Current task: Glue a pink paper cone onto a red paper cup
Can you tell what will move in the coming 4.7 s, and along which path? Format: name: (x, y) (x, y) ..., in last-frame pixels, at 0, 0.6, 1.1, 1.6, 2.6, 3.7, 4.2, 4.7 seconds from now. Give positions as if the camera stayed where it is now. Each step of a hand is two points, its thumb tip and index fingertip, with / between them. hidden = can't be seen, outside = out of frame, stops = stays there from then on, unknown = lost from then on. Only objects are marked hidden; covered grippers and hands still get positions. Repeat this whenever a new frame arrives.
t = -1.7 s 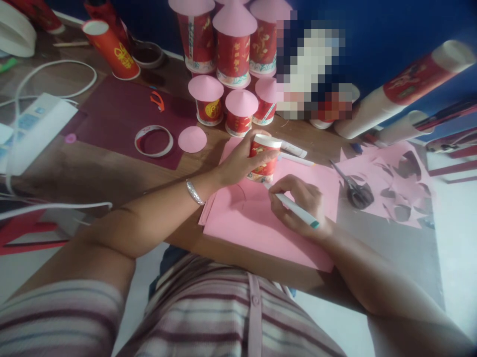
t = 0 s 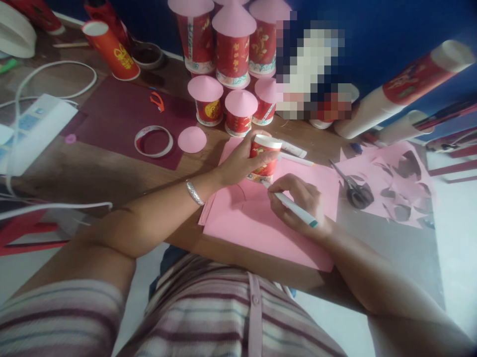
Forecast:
red paper cup with gold print: (264, 159) (264, 159) (262, 156) (260, 156) (259, 149) stops
white marker with teal end: (293, 207) (294, 207) (304, 189) (285, 184) (287, 174) (303, 169) (314, 179) (315, 175)
left hand: (280, 153)/(269, 141) (279, 153)/(269, 140) (275, 145)/(265, 140) (271, 138)/(268, 137) (269, 143)/(264, 130) (268, 143)/(266, 132) stops
right hand: (272, 192)/(271, 195) (275, 190)/(273, 194) (288, 182)/(279, 178) (271, 180)/(270, 179) (279, 173)/(274, 171) (290, 164)/(287, 157) (299, 163)/(291, 157) (301, 163)/(294, 160)

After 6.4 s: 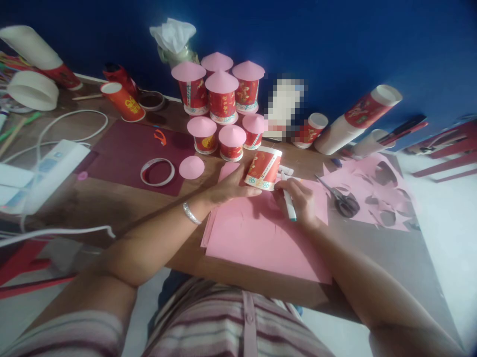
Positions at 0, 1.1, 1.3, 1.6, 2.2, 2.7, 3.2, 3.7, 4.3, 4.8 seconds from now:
red paper cup with gold print: (264, 169) (267, 178) (274, 181) (277, 183) (272, 184) (266, 182) (256, 166) (259, 171) stops
white marker with teal end: (288, 201) (294, 187) (300, 184) (308, 179) (301, 182) (297, 181) (292, 185) (288, 200) (287, 200) (285, 197)
left hand: (262, 195)/(270, 162) (270, 202)/(266, 154) (273, 215)/(272, 159) (251, 162)/(246, 175) (264, 177)/(259, 163) (269, 217)/(276, 167) (262, 185)/(267, 160) (267, 198)/(269, 162) (267, 194)/(265, 162) (271, 198)/(263, 160)
right hand: (278, 189)/(274, 193) (270, 199)/(288, 176) (276, 188)/(294, 172) (290, 182)/(298, 170) (277, 191)/(293, 173) (276, 188)/(291, 171) (268, 202)/(286, 176) (266, 194)/(278, 185) (267, 193)/(275, 189) (267, 191)/(274, 185)

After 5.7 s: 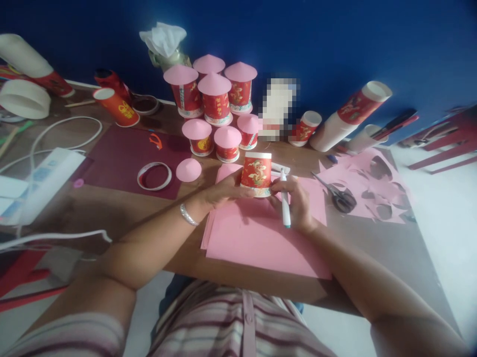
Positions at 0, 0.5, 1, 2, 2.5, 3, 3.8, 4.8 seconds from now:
red paper cup with gold print: (256, 175) (255, 169) (265, 170) (262, 180) (251, 168) (249, 167) (253, 168) (254, 167)
white marker with teal end: (285, 200) (291, 198) (289, 185) (289, 182) (311, 188) (311, 189) (280, 197) (273, 195)
left hand: (258, 195)/(269, 178) (270, 193)/(267, 166) (268, 191)/(268, 167) (263, 196)/(265, 166) (248, 168)/(259, 162) (249, 169)/(257, 161) (257, 178)/(255, 164) (261, 180)/(254, 165)
right hand: (268, 194)/(271, 193) (270, 189)/(272, 180) (273, 181)/(277, 173) (265, 196)/(284, 170) (299, 174)/(287, 169) (287, 178)/(291, 177) (264, 180)/(266, 187) (262, 182)/(258, 184)

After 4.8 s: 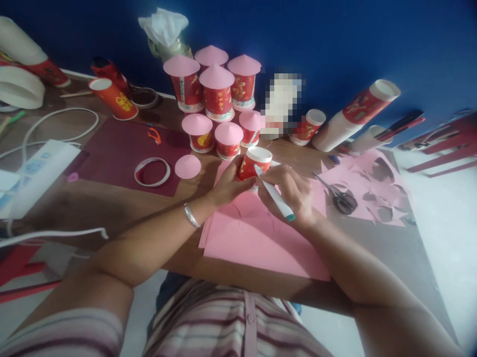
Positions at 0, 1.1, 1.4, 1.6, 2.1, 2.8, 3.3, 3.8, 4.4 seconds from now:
white marker with teal end: (275, 194) (290, 190) (292, 188) (291, 191) (286, 195) (276, 205) (273, 199) (270, 203) (272, 203)
left hand: (262, 179)/(255, 163) (257, 171)/(259, 161) (253, 171)/(260, 162) (253, 169)/(258, 161) (252, 169)/(258, 159) (258, 177)/(254, 160) (264, 181)/(255, 163) (263, 180)/(254, 158) (261, 179)/(253, 158)
right hand: (264, 180)/(260, 183) (276, 170)/(276, 179) (278, 171)/(276, 176) (276, 173)/(275, 179) (275, 176)/(272, 186) (264, 187)/(260, 191) (265, 182)/(261, 186) (261, 187)/(258, 191) (261, 186)/(257, 189)

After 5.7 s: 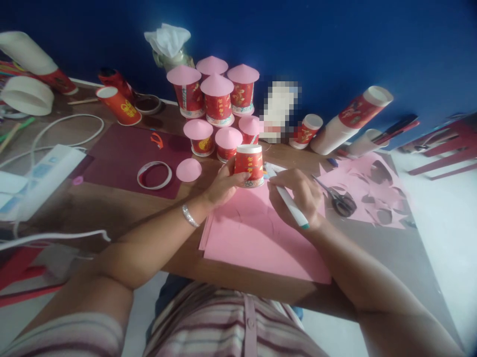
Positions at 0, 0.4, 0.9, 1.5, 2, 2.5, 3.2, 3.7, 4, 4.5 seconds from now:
white marker with teal end: (289, 201) (279, 200) (291, 200) (289, 195) (287, 194) (283, 196) (283, 201) (286, 196) (283, 197) (279, 201)
left hand: (253, 173)/(255, 161) (253, 174)/(254, 162) (258, 177)/(256, 167) stops
right hand: (274, 183)/(270, 185) (264, 187)/(264, 183) (271, 182)/(269, 182) (272, 178)/(272, 180) (271, 178)/(271, 178) (267, 180)/(267, 183) (269, 184)/(266, 190) (271, 180)/(269, 181) (269, 180)/(267, 185) (267, 184)/(264, 190)

